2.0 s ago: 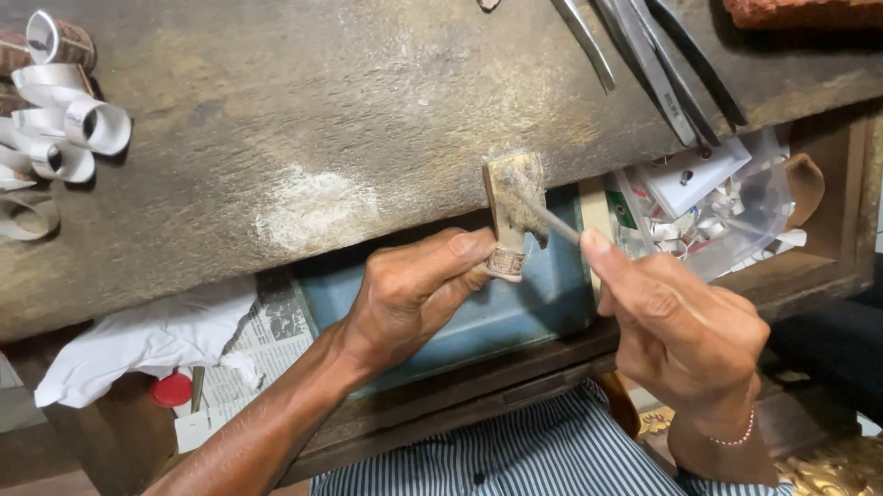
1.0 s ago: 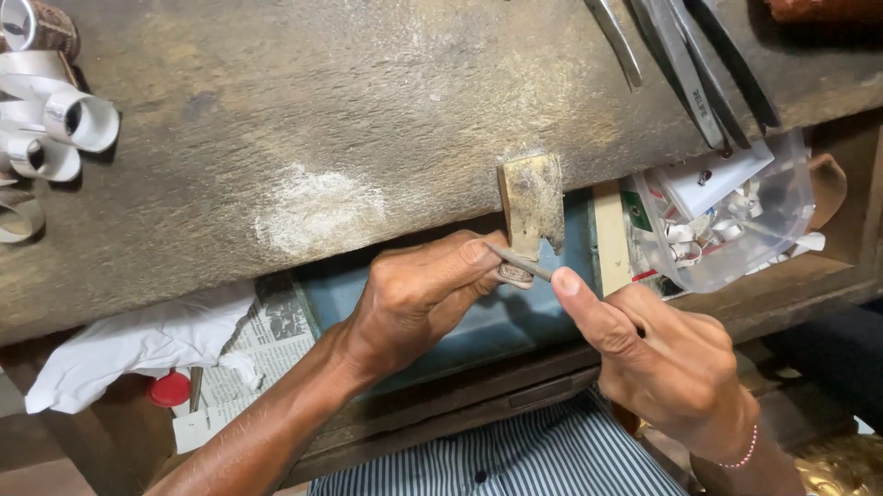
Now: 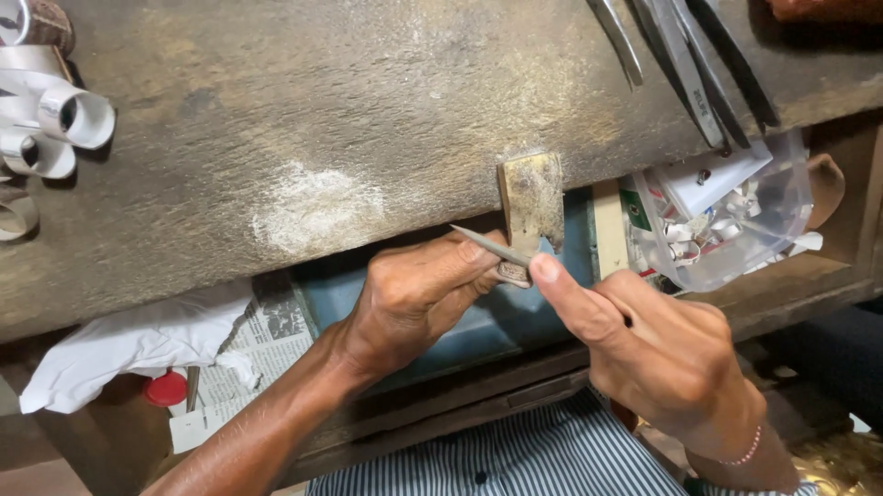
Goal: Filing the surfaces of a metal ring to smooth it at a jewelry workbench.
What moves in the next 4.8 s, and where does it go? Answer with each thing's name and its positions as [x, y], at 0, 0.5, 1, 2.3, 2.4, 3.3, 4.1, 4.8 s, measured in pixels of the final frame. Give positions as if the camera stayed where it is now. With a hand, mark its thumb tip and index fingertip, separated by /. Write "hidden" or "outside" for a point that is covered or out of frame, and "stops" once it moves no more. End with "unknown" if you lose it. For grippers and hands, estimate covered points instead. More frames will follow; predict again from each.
needle file with red handle: [499, 249] [543, 274] [545, 257] [547, 269] [546, 274] [516, 238] [543, 272] [494, 251]
right hand: [616, 290]/[547, 263] [635, 299]/[586, 287] [639, 293]/[593, 279] [630, 307]/[596, 291] [640, 305]/[595, 292] [592, 281]/[572, 262] [628, 296]/[585, 288] [606, 279]/[544, 266]

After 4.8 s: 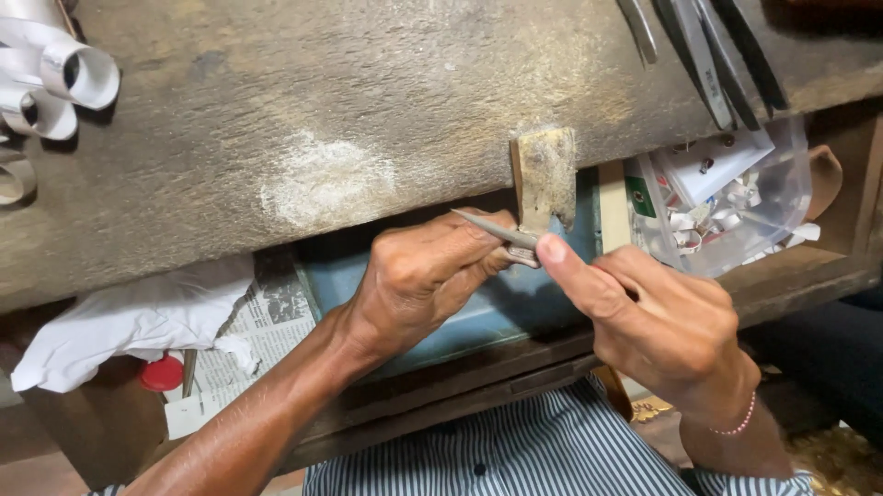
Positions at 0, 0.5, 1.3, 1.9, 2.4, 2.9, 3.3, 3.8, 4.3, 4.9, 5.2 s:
needle file with red handle: [501, 231] [507, 237] [528, 242] [536, 254] [529, 250] [540, 242] [509, 243] [527, 252] [536, 257] [540, 254] [492, 224]
left hand: [509, 257]/[518, 232] [509, 259]/[520, 234] [514, 261]/[535, 238] [507, 255]/[509, 237] [505, 255]/[510, 242] [512, 258]/[525, 247] [515, 261]/[526, 241] [513, 253]/[523, 237] [513, 253]/[513, 239] [514, 252]/[516, 243] [513, 257]/[518, 229]
right hand: [612, 260]/[552, 246] [610, 265]/[553, 252] [619, 270]/[577, 262] [636, 281]/[586, 272] [628, 282]/[579, 267] [640, 266]/[596, 263] [614, 267]/[559, 254] [624, 275]/[573, 265] [624, 286]/[586, 269] [633, 287]/[590, 270] [608, 262]/[549, 237]

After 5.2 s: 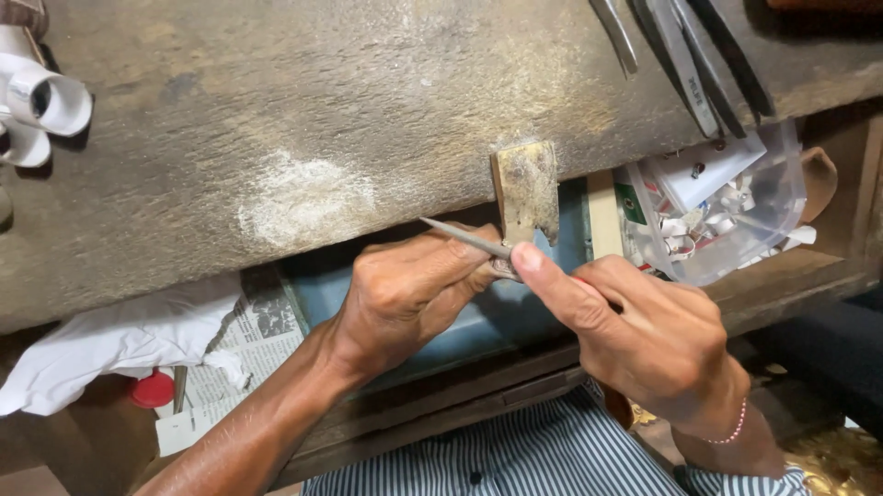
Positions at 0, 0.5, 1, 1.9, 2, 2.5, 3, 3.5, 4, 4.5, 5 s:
needle file with red handle: [472, 240] [475, 237] [484, 231] [502, 247] [487, 235] [493, 230] [480, 242] [484, 247] [552, 259] [493, 251] [504, 253]
left hand: [496, 270]/[501, 243] [495, 269]/[499, 239] [497, 267]/[508, 241] [496, 265]/[504, 251] [496, 265]/[504, 243] [495, 266]/[506, 243] [499, 267]/[503, 239] [501, 270]/[505, 247] [503, 271]/[518, 254] [497, 263]/[498, 253] [490, 252]/[501, 261]
right hand: [589, 276]/[529, 252] [588, 274]/[531, 252] [604, 269]/[536, 245] [603, 283]/[553, 261] [618, 270]/[543, 246] [609, 268]/[553, 245] [600, 279]/[538, 259] [589, 281]/[539, 262] [640, 293]/[606, 273] [591, 278]/[543, 258] [616, 278]/[557, 265]

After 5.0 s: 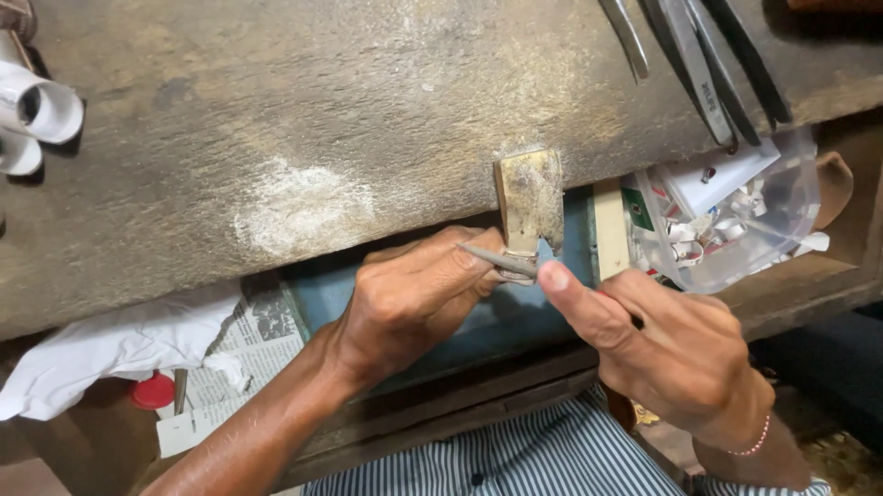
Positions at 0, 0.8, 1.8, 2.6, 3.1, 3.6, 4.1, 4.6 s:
needle file with red handle: [504, 260] [531, 268] [530, 266] [523, 260] [498, 255] [524, 253] [528, 252] [532, 261]
left hand: [490, 259]/[500, 269] [499, 267]/[497, 258] [501, 268]/[506, 248] [502, 269]/[513, 259] [500, 269]/[512, 249] [512, 275]/[517, 268] [505, 269]/[508, 257] [508, 270]/[514, 265]
right hand: [617, 287]/[557, 273] [658, 289]/[583, 282] [637, 289]/[579, 275] [635, 291]/[580, 273] [612, 289]/[552, 267] [628, 283]/[583, 266] [632, 290]/[585, 267] [635, 301]/[585, 274]

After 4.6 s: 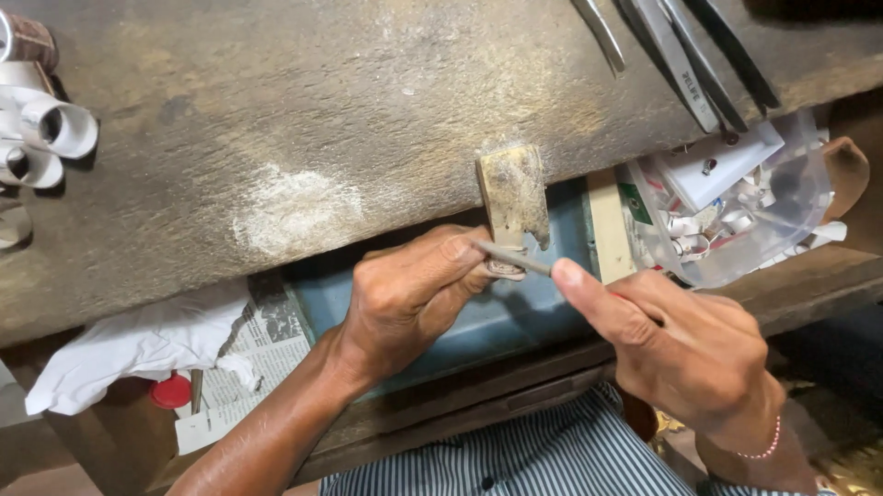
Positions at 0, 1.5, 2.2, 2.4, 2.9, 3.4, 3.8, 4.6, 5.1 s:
patterned silver ring: [506, 263] [542, 288] [530, 286] [530, 286] [528, 288] [532, 286] [531, 288] [522, 292] [517, 290]
needle file with red handle: [519, 260] [578, 266] [587, 259] [587, 260] [577, 263] [575, 257] [568, 265] [555, 270] [558, 266]
left hand: [495, 269]/[502, 264] [534, 329]/[527, 300] [520, 308]/[539, 278] [518, 310]/[542, 262] [510, 307]/[544, 263] [506, 300]/[548, 267] [500, 291]/[536, 273] [511, 309]/[534, 281] [509, 308]/[506, 298]
right hand: [621, 297]/[570, 271] [563, 303]/[566, 306] [565, 290]/[569, 278] [563, 290]/[571, 279] [555, 297]/[566, 277] [558, 297]/[568, 273] [538, 312]/[570, 289] [527, 315]/[559, 288] [577, 302]/[568, 282]

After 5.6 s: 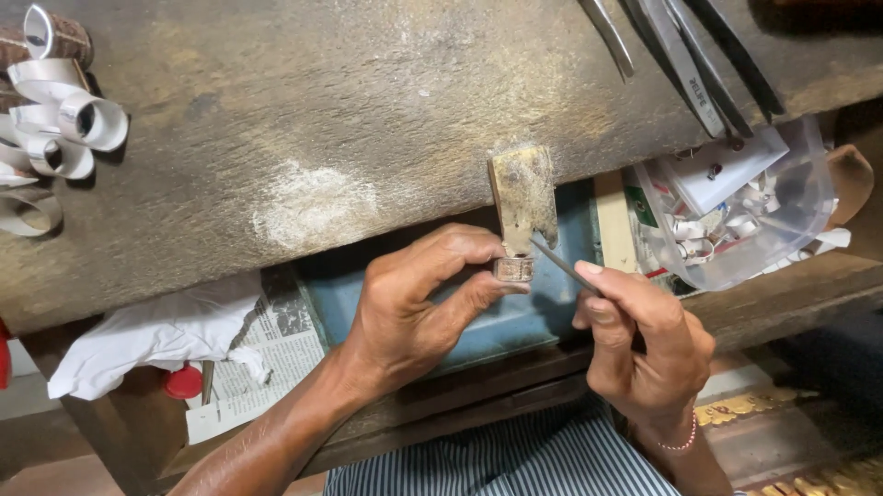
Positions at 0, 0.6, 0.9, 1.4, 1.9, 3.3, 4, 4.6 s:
needle file with red handle: [563, 266] [518, 253] [536, 258] [528, 272] [514, 262] [488, 233] [533, 272] [511, 258]
left hand: [505, 281]/[502, 260] [501, 275]/[499, 258] [502, 277]/[495, 252] [495, 271]/[506, 247] stops
right hand: [597, 300]/[598, 269] [586, 285]/[559, 261] [611, 283]/[571, 272] [609, 301]/[568, 290] [624, 290]/[556, 276] [605, 266]/[539, 253] [623, 294]/[574, 287] [610, 287]/[550, 269]

